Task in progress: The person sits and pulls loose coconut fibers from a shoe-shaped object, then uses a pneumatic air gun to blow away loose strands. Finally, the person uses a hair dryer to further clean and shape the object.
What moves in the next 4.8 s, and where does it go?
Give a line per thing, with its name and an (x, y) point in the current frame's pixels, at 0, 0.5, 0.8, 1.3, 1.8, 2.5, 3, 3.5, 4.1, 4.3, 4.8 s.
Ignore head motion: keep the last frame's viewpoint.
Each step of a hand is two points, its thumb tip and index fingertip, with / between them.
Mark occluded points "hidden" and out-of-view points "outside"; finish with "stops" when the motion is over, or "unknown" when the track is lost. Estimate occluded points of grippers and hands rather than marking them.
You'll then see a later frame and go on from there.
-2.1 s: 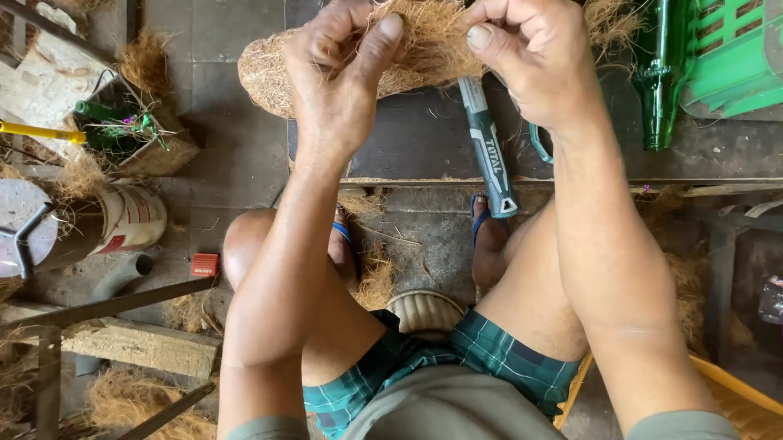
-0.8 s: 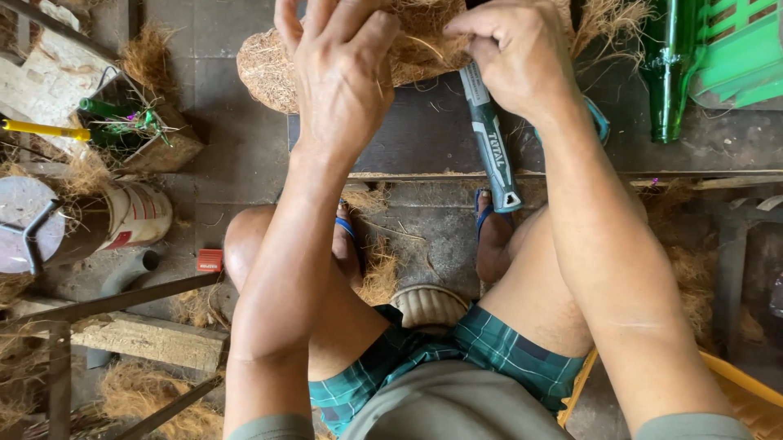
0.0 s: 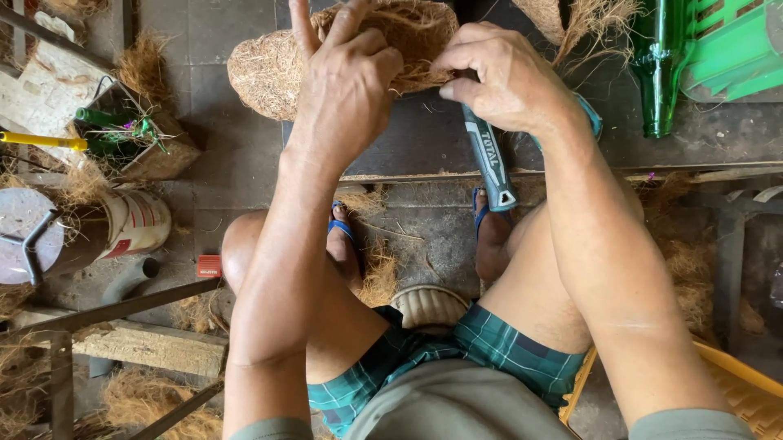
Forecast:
coconut fiber shoe: (349, 59) (340, 58) (336, 67) (340, 65) (337, 63) (345, 40) (362, 57) (342, 44) stops
small tuft of coconut fibers: (416, 71) (407, 79) (398, 82) (402, 85) hidden hidden hidden hidden hidden hidden hidden
loose clump of coconut fibers: (597, 22) (597, 22) (597, 22) (597, 22) (597, 22) (597, 22) (597, 22) (612, 52) (547, 60) (540, 53) (505, 35)
left hand: (373, 67)/(379, 80) (384, 80)/(379, 76) (385, 77)/(385, 40) (384, 92)/(374, 60) (376, 91)/(366, 75) (339, 76)/(362, 91) (323, 94)/(364, 87) (435, 83)/(430, 48) (516, 56)/(512, 46) (501, 52)/(495, 34) (479, 56)/outside
right hand: (443, 90)/(435, 70) (426, 94)/(428, 85) (401, 97)/(421, 92) (445, 107)/(436, 71) (505, 41)/(483, 30) (439, 95)/(448, 113) (594, 30)/outside outside (568, 22)/(597, 3) outside outside

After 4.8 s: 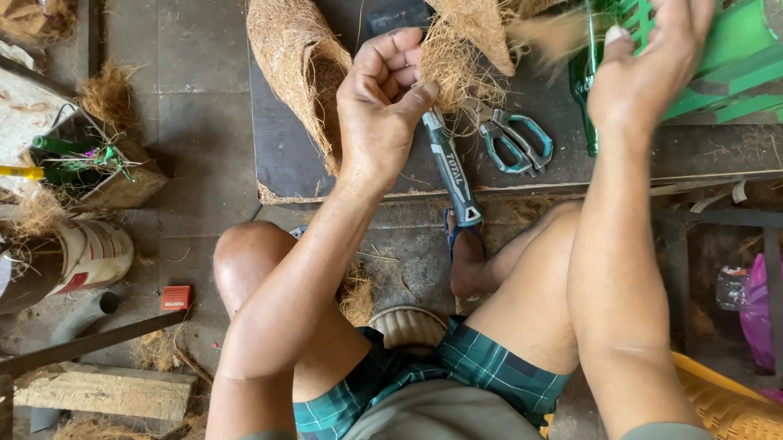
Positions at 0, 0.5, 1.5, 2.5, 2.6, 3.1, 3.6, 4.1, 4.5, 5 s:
loose clump of coconut fibers: (455, 67) (469, 71) (489, 62) (462, 76) (459, 74) (462, 80) (452, 81) (436, 98) (400, 125) (365, 110)
left hand: (435, 85)/(414, 36) (450, 90)/(432, 60) (475, 71)/(470, 93) (451, 80)/(429, 63) (447, 81)/(424, 58) (445, 81)/(421, 55) (434, 84)/(412, 67) (415, 99)/(394, 77) (371, 128)/(349, 82) (378, 139)/(313, 83)
right hand: (611, 37)/outside (468, 80)/(479, 80) (492, 59)/(500, 67) (627, 34)/outside (635, 3)/(637, 10) (483, 56)/(486, 75) (459, 74)/(477, 89) (462, 78)/(453, 73) (424, 120)/(421, 114) (406, 99)/(410, 96)

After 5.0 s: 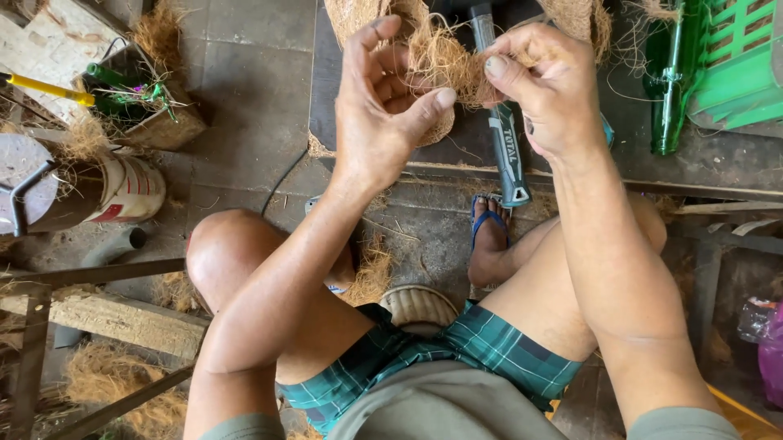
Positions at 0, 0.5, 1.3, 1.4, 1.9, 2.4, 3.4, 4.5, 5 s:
loose clump of coconut fibers: (445, 64) (460, 88) (452, 87) (443, 97) (440, 85) (441, 118) (458, 81) (452, 82) (434, 57)
left hand: (454, 96)/(397, 27) (450, 101)/(435, 53) (452, 100)/(420, 63) (450, 114)/(423, 76) (449, 136)/(420, 114) (397, 141)/(419, 114) (432, 107)/(421, 96) (449, 90)/(432, 105) (428, 74)/(413, 87)
right hand: (483, 61)/(489, 58) (472, 89)/(482, 101) (467, 67)/(475, 82) (455, 85)/(467, 95) (459, 89)/(463, 83) (468, 122)/(463, 105) (457, 119)/(461, 102) (460, 110)/(470, 112) (550, 50)/(543, 45)

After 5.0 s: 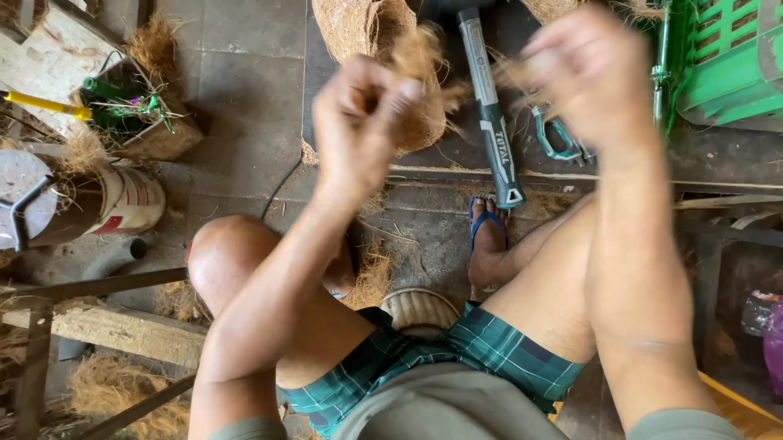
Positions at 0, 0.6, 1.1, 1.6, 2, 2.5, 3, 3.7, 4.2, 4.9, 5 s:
coconut fiber shoe: (369, 33) (369, 33) (369, 33) (369, 33) (369, 33) (369, 33) (369, 33) (369, 33) (388, 90) (382, 87) (382, 86)
loose clump of coconut fibers: (420, 64) (437, 76) (450, 104) (443, 128) (432, 137) (436, 130) (438, 123) (427, 139) (428, 138) hidden hidden
left hand: (415, 80)/(400, 93) (434, 90)/(412, 82) (457, 126)/(435, 78) (447, 119)/(430, 44) (420, 147)/(415, 157) (421, 143)/(427, 111) (444, 135)/(430, 145) (413, 130)/(411, 147) (413, 148)/(394, 155) (436, 213)/(426, 136) (435, 203)/(426, 136)
right hand: (538, 52)/(530, 47) (491, 57)/(491, 26) outside (457, 112)/(455, 113) (440, 134)/(442, 135) (444, 133)/(438, 129) (443, 122)/(445, 121) (421, 126)/(422, 129) (447, 133)/(448, 121) (438, 120)/(449, 111) (426, 127)/(449, 81)

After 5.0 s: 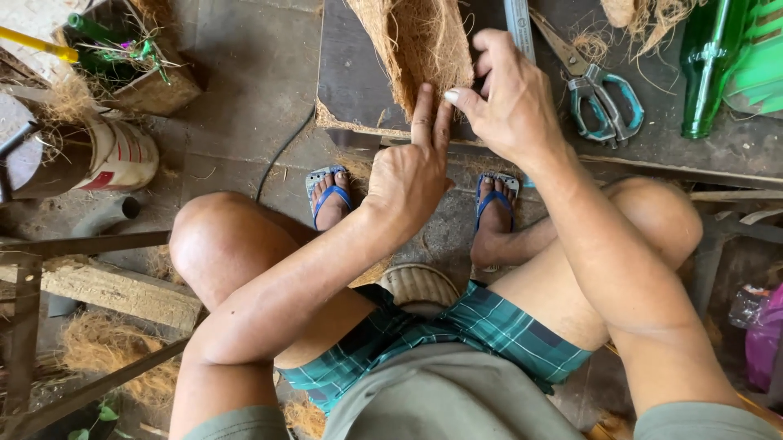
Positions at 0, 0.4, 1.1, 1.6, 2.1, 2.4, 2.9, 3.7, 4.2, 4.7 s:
coconut fiber shoe: (414, 39) (407, 29) outside outside outside outside outside hidden hidden hidden
left hand: (450, 177)/(448, 103) (335, 3)/outside outside outside outside outside outside unknown
right hand: (449, 93)/(479, 42) (470, 66)/(471, 59) (441, 83)/(448, 40) (436, 75)/(432, 93) (530, 1)/outside outside outside unknown

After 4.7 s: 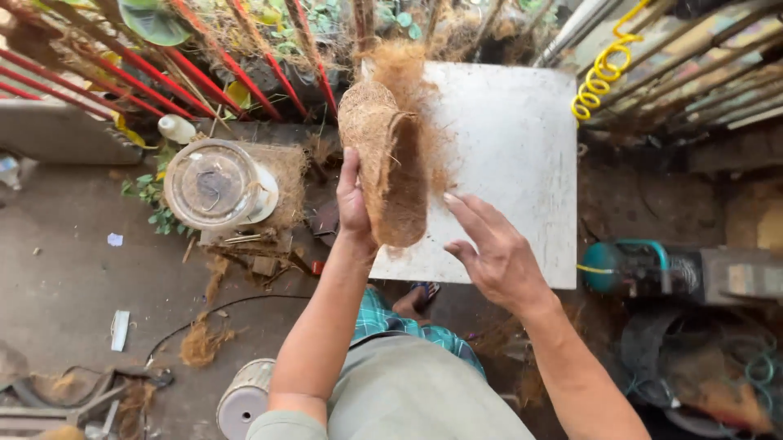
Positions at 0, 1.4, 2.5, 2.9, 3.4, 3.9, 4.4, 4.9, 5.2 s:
coconut fiber shoe: (384, 165) (490, 129) (477, 83) (431, 95) (432, 94) (460, 101) (459, 108) (499, 117) (498, 122)
metal pneumatic spray gun: hidden outside (604, 130) (598, 150) (591, 157) (593, 147) (591, 139) (599, 125) (595, 125)
left hand: (353, 153)/(390, 137) (465, 128)/(461, 115) (462, 69)/(443, 67) (407, 110)/(414, 80) (421, 116)/(391, 113) (456, 108)/(419, 105) (438, 118)/(414, 115) (481, 105)/(468, 91) (482, 98)/(469, 90)
right hand: (440, 243)/(443, 197) outside (601, 151)/(599, 128) (588, 174)/(589, 152) (580, 174)/(580, 158) (581, 158)/(580, 146) (579, 150)/(585, 144) (587, 132)/(592, 127) (583, 134)/(589, 130)

